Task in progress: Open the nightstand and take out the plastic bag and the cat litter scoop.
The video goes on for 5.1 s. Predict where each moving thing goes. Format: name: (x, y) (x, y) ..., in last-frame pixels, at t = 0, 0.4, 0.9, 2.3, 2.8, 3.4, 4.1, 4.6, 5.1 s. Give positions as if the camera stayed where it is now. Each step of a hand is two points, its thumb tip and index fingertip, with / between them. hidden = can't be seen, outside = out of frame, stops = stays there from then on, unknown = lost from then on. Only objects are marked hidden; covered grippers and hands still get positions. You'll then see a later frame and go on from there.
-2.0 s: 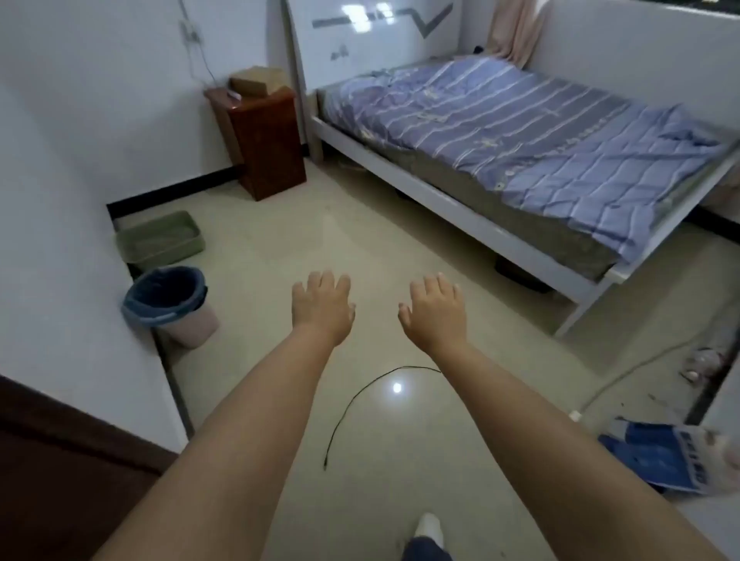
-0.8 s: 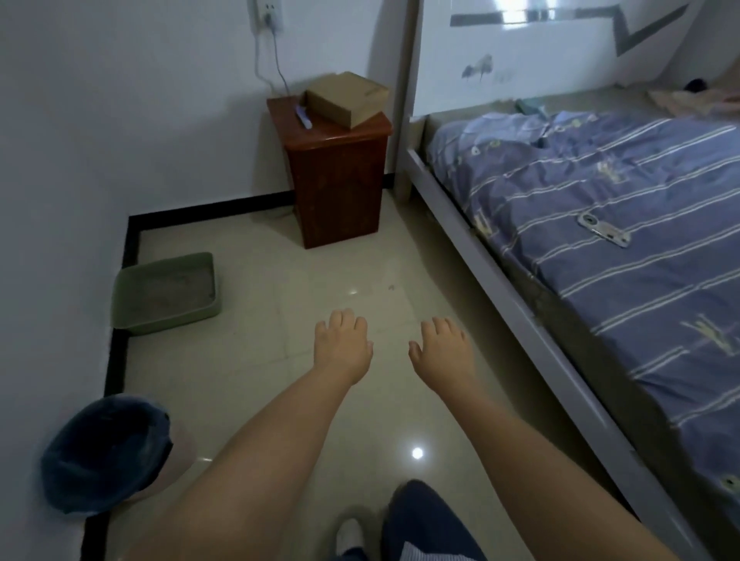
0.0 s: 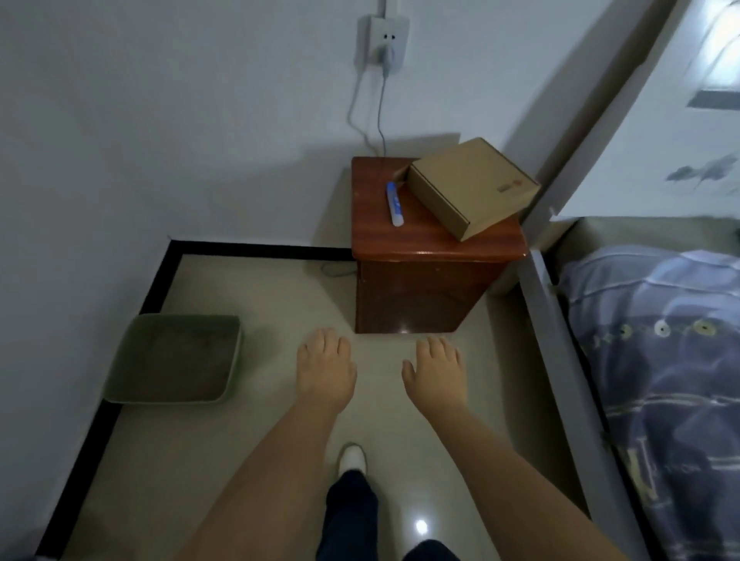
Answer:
red-brown wooden nightstand door: (416, 309) (416, 309) (418, 305) (502, 368) (511, 361) (415, 335) stops
clear plastic bag with red print: hidden hidden hidden (381, 296) (381, 296) (381, 296) (377, 302) (385, 321) (391, 320)
left hand: (351, 368)/(338, 349) (360, 303)/(352, 291) (366, 297)/(362, 275) (506, 354)/(518, 339) (489, 350)/(504, 333) (362, 351)/(355, 333) (367, 330)/(362, 318) (380, 337)/(385, 322) (392, 327)/(386, 312)
right hand: (405, 357)/(418, 341) (413, 309)/(422, 302) (413, 323)/(419, 317) (527, 389)/(530, 387) (525, 381)/(536, 359) (394, 348)/(396, 333) (382, 316)/(376, 313) (403, 338)/(395, 331) (410, 332)/(404, 331)

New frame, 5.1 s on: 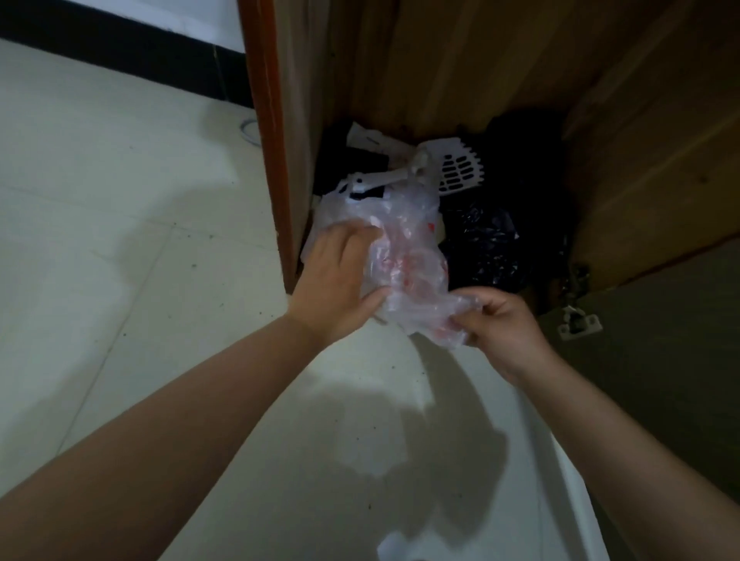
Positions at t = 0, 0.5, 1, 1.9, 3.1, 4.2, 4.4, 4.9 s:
red-brown wooden nightstand door: (659, 370) (659, 370) (659, 370) (659, 370) (659, 370) (659, 370) (659, 370) outside
clear plastic bag with red print: (393, 260) (394, 264) (357, 272) (303, 336) outside hidden hidden hidden
white slotted litter scoop: (430, 170) (430, 170) (430, 170) (433, 172) outside outside stops
left hand: (391, 286)/(382, 232) (372, 277)/(363, 285) (316, 272)/(312, 275) (254, 347)/(246, 337) outside (156, 295)/(170, 253) (467, 459)/(465, 368) unknown
right hand: (444, 312)/(432, 307) (447, 259)/(441, 265) (374, 198)/(363, 199) (390, 215)/(393, 210) outside (279, 303)/(304, 309) outside unknown

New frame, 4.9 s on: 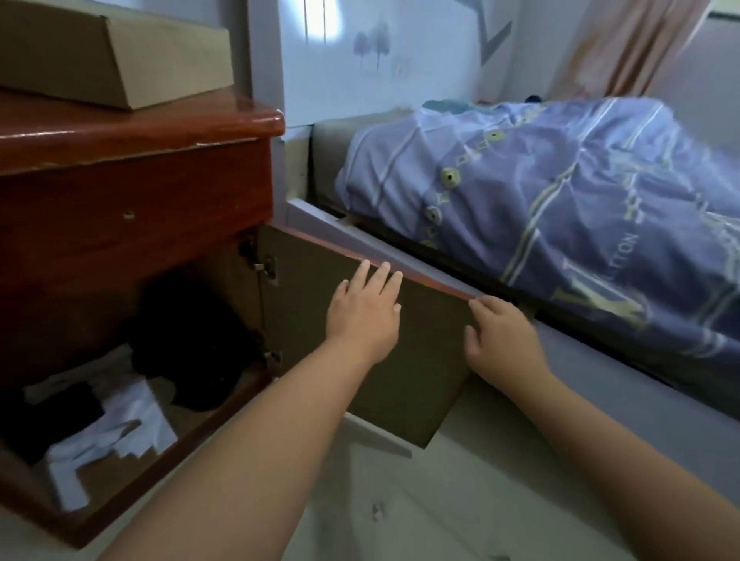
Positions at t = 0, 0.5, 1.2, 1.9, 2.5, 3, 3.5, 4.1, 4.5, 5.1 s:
red-brown wooden nightstand door: (382, 341) (345, 388) (164, 423) (68, 409) hidden hidden hidden hidden hidden hidden
left hand: (398, 296)/(396, 260) (349, 299)/(363, 302) (94, 401)/(106, 324) outside unknown
right hand: (468, 324)/(473, 301) (391, 395)/(393, 351) (195, 339)/(188, 292) outside unknown

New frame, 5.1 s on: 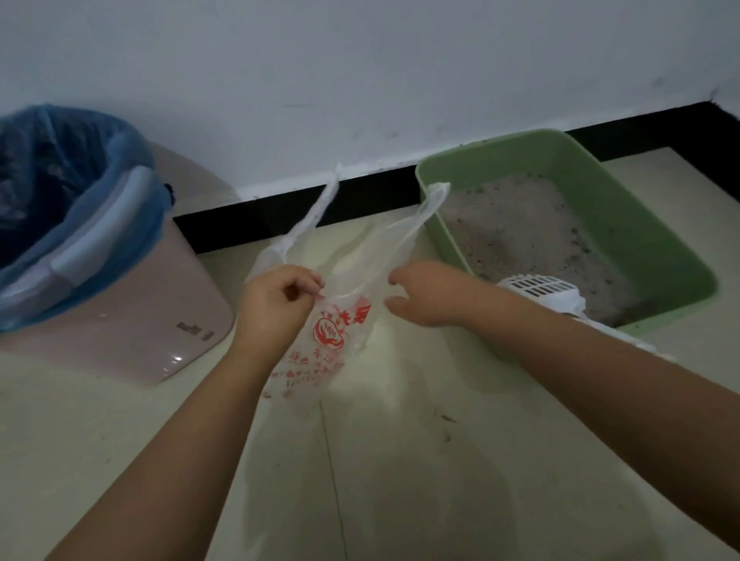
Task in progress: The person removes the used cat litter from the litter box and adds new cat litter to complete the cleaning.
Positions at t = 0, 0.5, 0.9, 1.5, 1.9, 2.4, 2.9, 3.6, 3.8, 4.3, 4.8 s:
clear plastic bag with red print: (327, 330) (336, 323) (330, 341) (340, 380) (347, 381) (373, 311) (387, 364) (402, 379) (397, 387) (400, 344) (384, 328)
left hand: (304, 292)/(321, 295) (303, 285)/(302, 273) (292, 317)/(301, 281) (337, 303)/(332, 297) (341, 304)/(338, 294) (290, 300)/(294, 291) (318, 391)/(315, 412) (339, 351)/(351, 362) (335, 347)/(353, 357) (339, 376)/(318, 350) (327, 304)/(323, 327)
right hand: (384, 293)/(395, 288) (396, 210)/(353, 211) (400, 293)/(425, 312) (399, 326)/(414, 350) (389, 393)/(421, 401) (458, 307)/(442, 311) (462, 290)/(470, 321) (450, 297)/(471, 328) (467, 315)/(468, 346) (490, 250)/(477, 276) (447, 317)/(426, 325)

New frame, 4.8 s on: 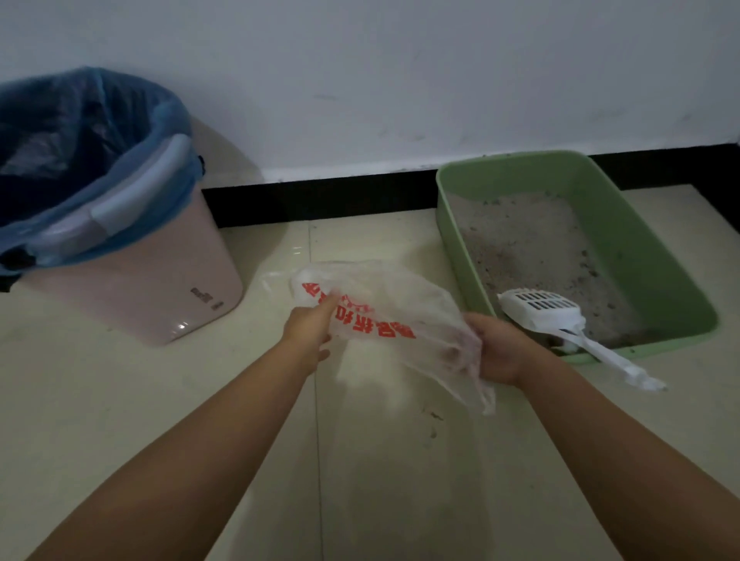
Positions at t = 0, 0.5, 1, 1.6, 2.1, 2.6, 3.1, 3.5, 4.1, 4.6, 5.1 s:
clear plastic bag with red print: (387, 318) (371, 356) (391, 357) (369, 353) (389, 326) (390, 328) (385, 318) (399, 312) (398, 310) (394, 310) (400, 311)
left hand: (336, 289)/(328, 311) (358, 326)/(369, 325) (314, 327)/(319, 327) (340, 305)/(346, 312) (339, 322)/(316, 331) (284, 316)/(274, 316) (323, 326)/(300, 312) (367, 280)/(359, 273) (377, 266)/(369, 275) (350, 253)/(349, 257) (371, 265)/(349, 245)
right hand: (449, 317)/(428, 322) (400, 307)/(407, 320) (468, 314)/(479, 321) (413, 302)/(409, 282) (457, 301)/(447, 303) (483, 308)/(473, 311) (447, 322)/(445, 286) (423, 373)/(404, 325) (430, 360)/(411, 313) (454, 387)/(444, 362) (497, 270)/(492, 269)

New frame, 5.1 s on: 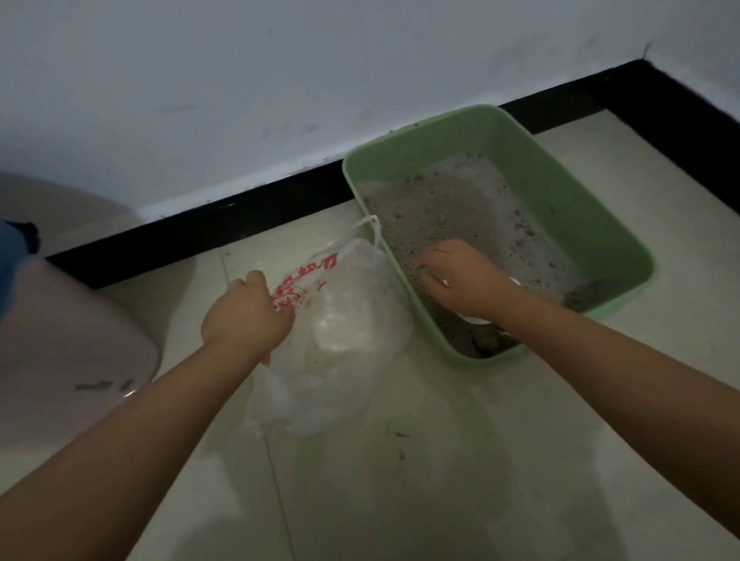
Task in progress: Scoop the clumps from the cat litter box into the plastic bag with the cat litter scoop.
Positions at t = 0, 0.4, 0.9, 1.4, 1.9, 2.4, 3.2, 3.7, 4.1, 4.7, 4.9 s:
clear plastic bag with red print: (335, 335) (336, 340) (325, 295) (325, 295) (325, 295) (325, 295) (325, 295) (325, 295) (325, 295) (326, 351) (322, 358)
white slotted litter scoop: (491, 307) (487, 294) (529, 278) (574, 263) (538, 292) (517, 304) (521, 254) (534, 250) (525, 259) (361, 314) (356, 313)
gray-brown litter clump: hidden hidden hidden hidden (507, 312) (499, 310) (510, 228) (534, 233) (526, 241) (334, 294) (293, 337)
left hand: (286, 298)/(256, 280) (322, 280)/(313, 253) (442, 296)/(430, 258) (421, 282)/(409, 291) (425, 281)/(411, 288) (421, 284)/(408, 288) (419, 284)/(405, 289) (419, 288)/(405, 294) (424, 282)/(406, 284) (273, 295)/(276, 308) (269, 296)/(274, 305)
right hand: (424, 269)/(421, 266) (442, 285)/(444, 279) (574, 289)/(568, 278) (603, 243)/(623, 253) (539, 278)/(584, 276) (526, 294)/(566, 296) (544, 283)/(552, 288) (554, 282)/(561, 280) (541, 296)/(556, 301) (399, 332)/(392, 326) (400, 329)/(392, 315)

